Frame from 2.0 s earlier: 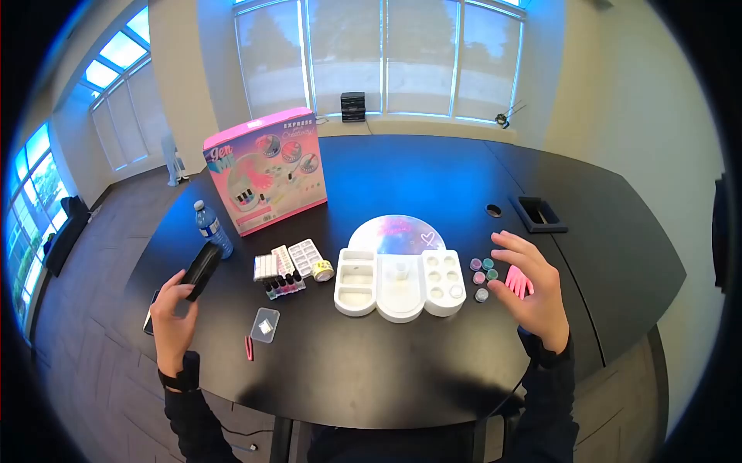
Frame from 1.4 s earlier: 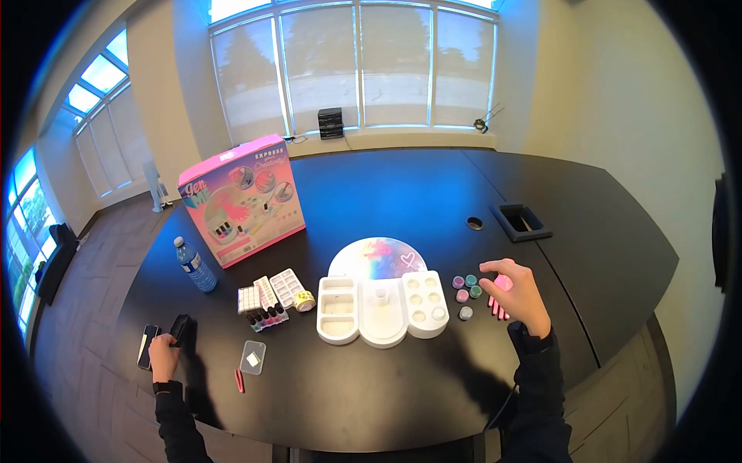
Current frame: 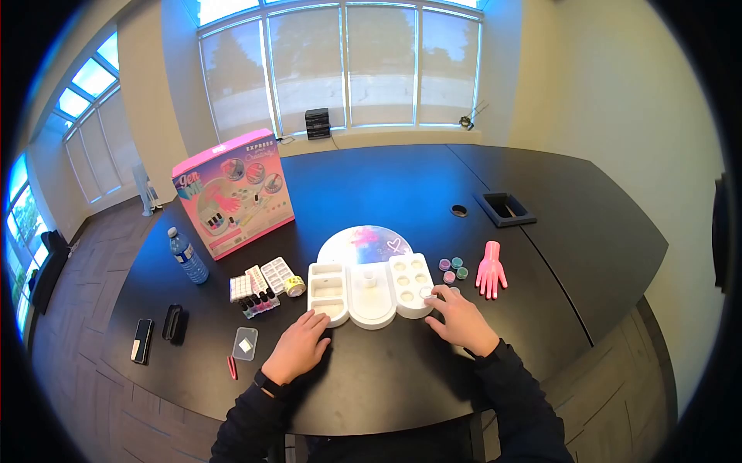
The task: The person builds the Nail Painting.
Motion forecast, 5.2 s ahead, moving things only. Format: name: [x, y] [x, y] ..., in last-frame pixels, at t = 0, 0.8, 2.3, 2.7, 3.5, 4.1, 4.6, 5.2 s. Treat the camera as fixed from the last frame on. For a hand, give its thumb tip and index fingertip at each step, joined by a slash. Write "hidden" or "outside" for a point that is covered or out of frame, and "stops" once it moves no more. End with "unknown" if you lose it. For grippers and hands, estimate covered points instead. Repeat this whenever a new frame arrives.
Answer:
white nail station with holographic lid: [370, 285] [374, 316] [375, 314] [376, 311] [373, 296] [373, 299] stops
left hand: [326, 339]/[327, 315] [325, 366]/[328, 355] [334, 252]/[324, 265] [323, 248]/[320, 263] [305, 261]/[313, 255] [312, 283]/[312, 269] [311, 287]/[311, 274] [311, 293]/[312, 278]
right hand: [428, 318]/[428, 300] [434, 344]/[438, 338] [406, 251]/[413, 266] [408, 246]/[411, 258] [431, 255]/[430, 245] [427, 267]/[427, 255] [426, 269]/[428, 258] [424, 275]/[427, 266]

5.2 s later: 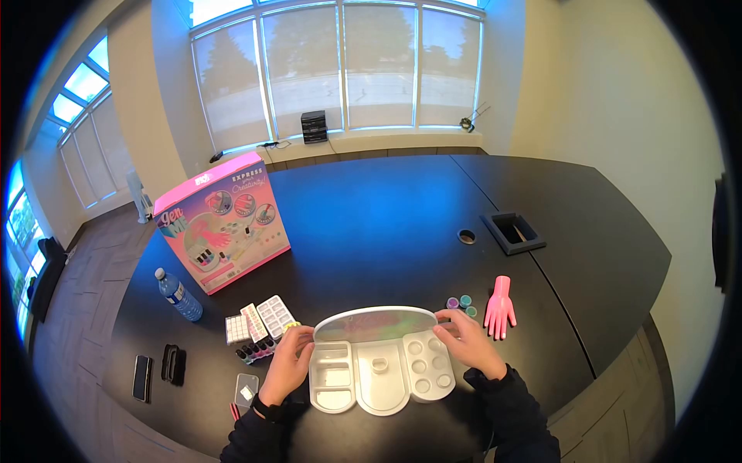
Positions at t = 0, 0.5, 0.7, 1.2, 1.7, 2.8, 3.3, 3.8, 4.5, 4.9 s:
pink practice hand: [500, 307] [500, 307] [498, 307] [497, 304] [495, 302] [384, 369] [382, 372] stops
left hand: [311, 343]/[312, 328] [317, 351]/[306, 323] [320, 356]/[304, 327] [329, 365]/[318, 340] [348, 376]/[342, 349] [377, 406]/[374, 364] [370, 405]/[370, 364] [368, 403]/[369, 365] stops
right hand: [433, 327]/[436, 314] [484, 305]/[492, 290] [495, 308]/[511, 284] [482, 324]/[504, 290] [479, 325]/[503, 286] [382, 393]/[390, 349] [395, 382]/[389, 356] [392, 383]/[388, 359] stops

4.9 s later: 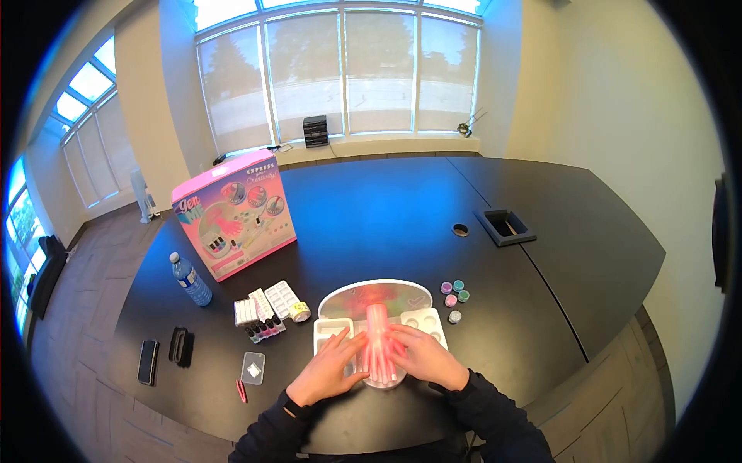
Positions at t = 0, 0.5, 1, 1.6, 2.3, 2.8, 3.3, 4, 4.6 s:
large white tray of false nails: [282, 299] [282, 299] [282, 299] [282, 299] [282, 299] [282, 299] [286, 297] [279, 289] [282, 282]
left hand: [366, 372]/[367, 334] [367, 373]/[368, 334] [368, 374]/[366, 335] [352, 375]/[349, 337] [277, 316]/[271, 295] [279, 303]/[267, 279] [283, 311]/[272, 287] [270, 287]/[269, 267] [263, 275]/[266, 268]
right hand: [387, 352]/[385, 330] [391, 347]/[386, 332] [391, 341]/[383, 322] [389, 340]/[382, 325] [423, 333]/[417, 318] [454, 326]/[452, 315] [457, 328]/[455, 317] [453, 333]/[451, 321] unknown

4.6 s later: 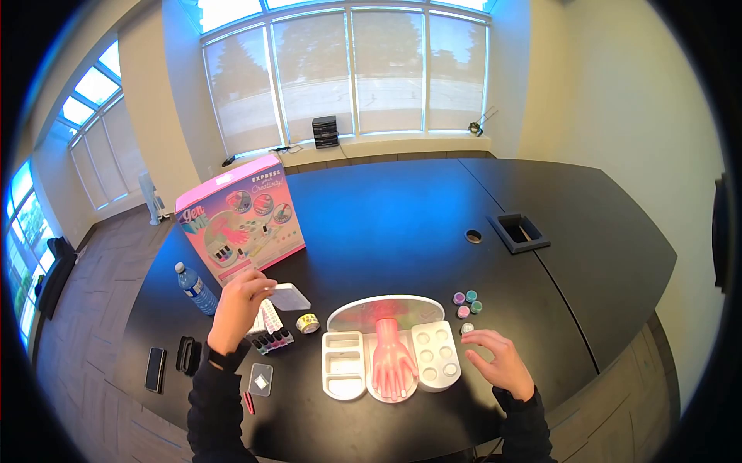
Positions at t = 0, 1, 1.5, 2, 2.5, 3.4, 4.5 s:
large white tray of false nails: [289, 296] [339, 331] stops
left hand: [269, 290]/[272, 282] [332, 325]/[333, 317] [333, 325]/[332, 320] [333, 321]/[331, 318] [332, 323]/[330, 316] [253, 306]/[249, 293] [266, 308]/[266, 290]

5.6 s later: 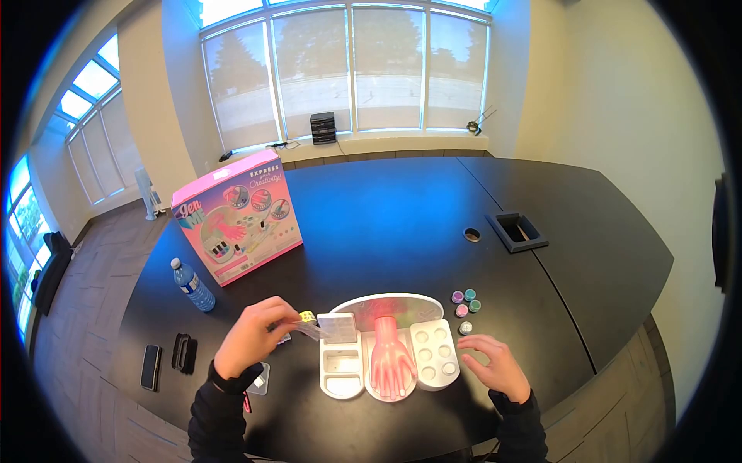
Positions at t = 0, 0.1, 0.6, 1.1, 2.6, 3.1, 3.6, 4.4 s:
narrow pack of pink false nails: [308, 330] [319, 331] [333, 331] stops
small square pack of false nails: [249, 322] [249, 322] [249, 322] [249, 322] [250, 322] [243, 321] [235, 307] [329, 340]
left hand: [294, 323]/[297, 317] [310, 325]/[313, 320] [324, 326]/[325, 322] [328, 322]/[328, 319] [252, 333]/[237, 312] [241, 325]/[233, 309] [229, 311]/[223, 304] [315, 338]/[316, 329]

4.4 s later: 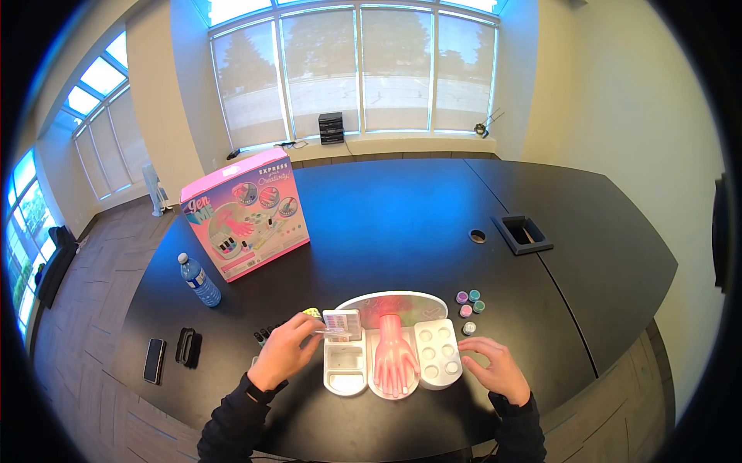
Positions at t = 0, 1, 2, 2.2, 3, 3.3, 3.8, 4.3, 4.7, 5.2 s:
left hand: [321, 334]/[322, 324] [335, 335]/[335, 330] [330, 336]/[329, 327] [328, 339]/[326, 328] [330, 351]/[325, 339] [331, 356]/[327, 343] [332, 361]/[328, 351] [330, 365]/[327, 356] [329, 365]/[326, 357] [290, 351]/[285, 339]

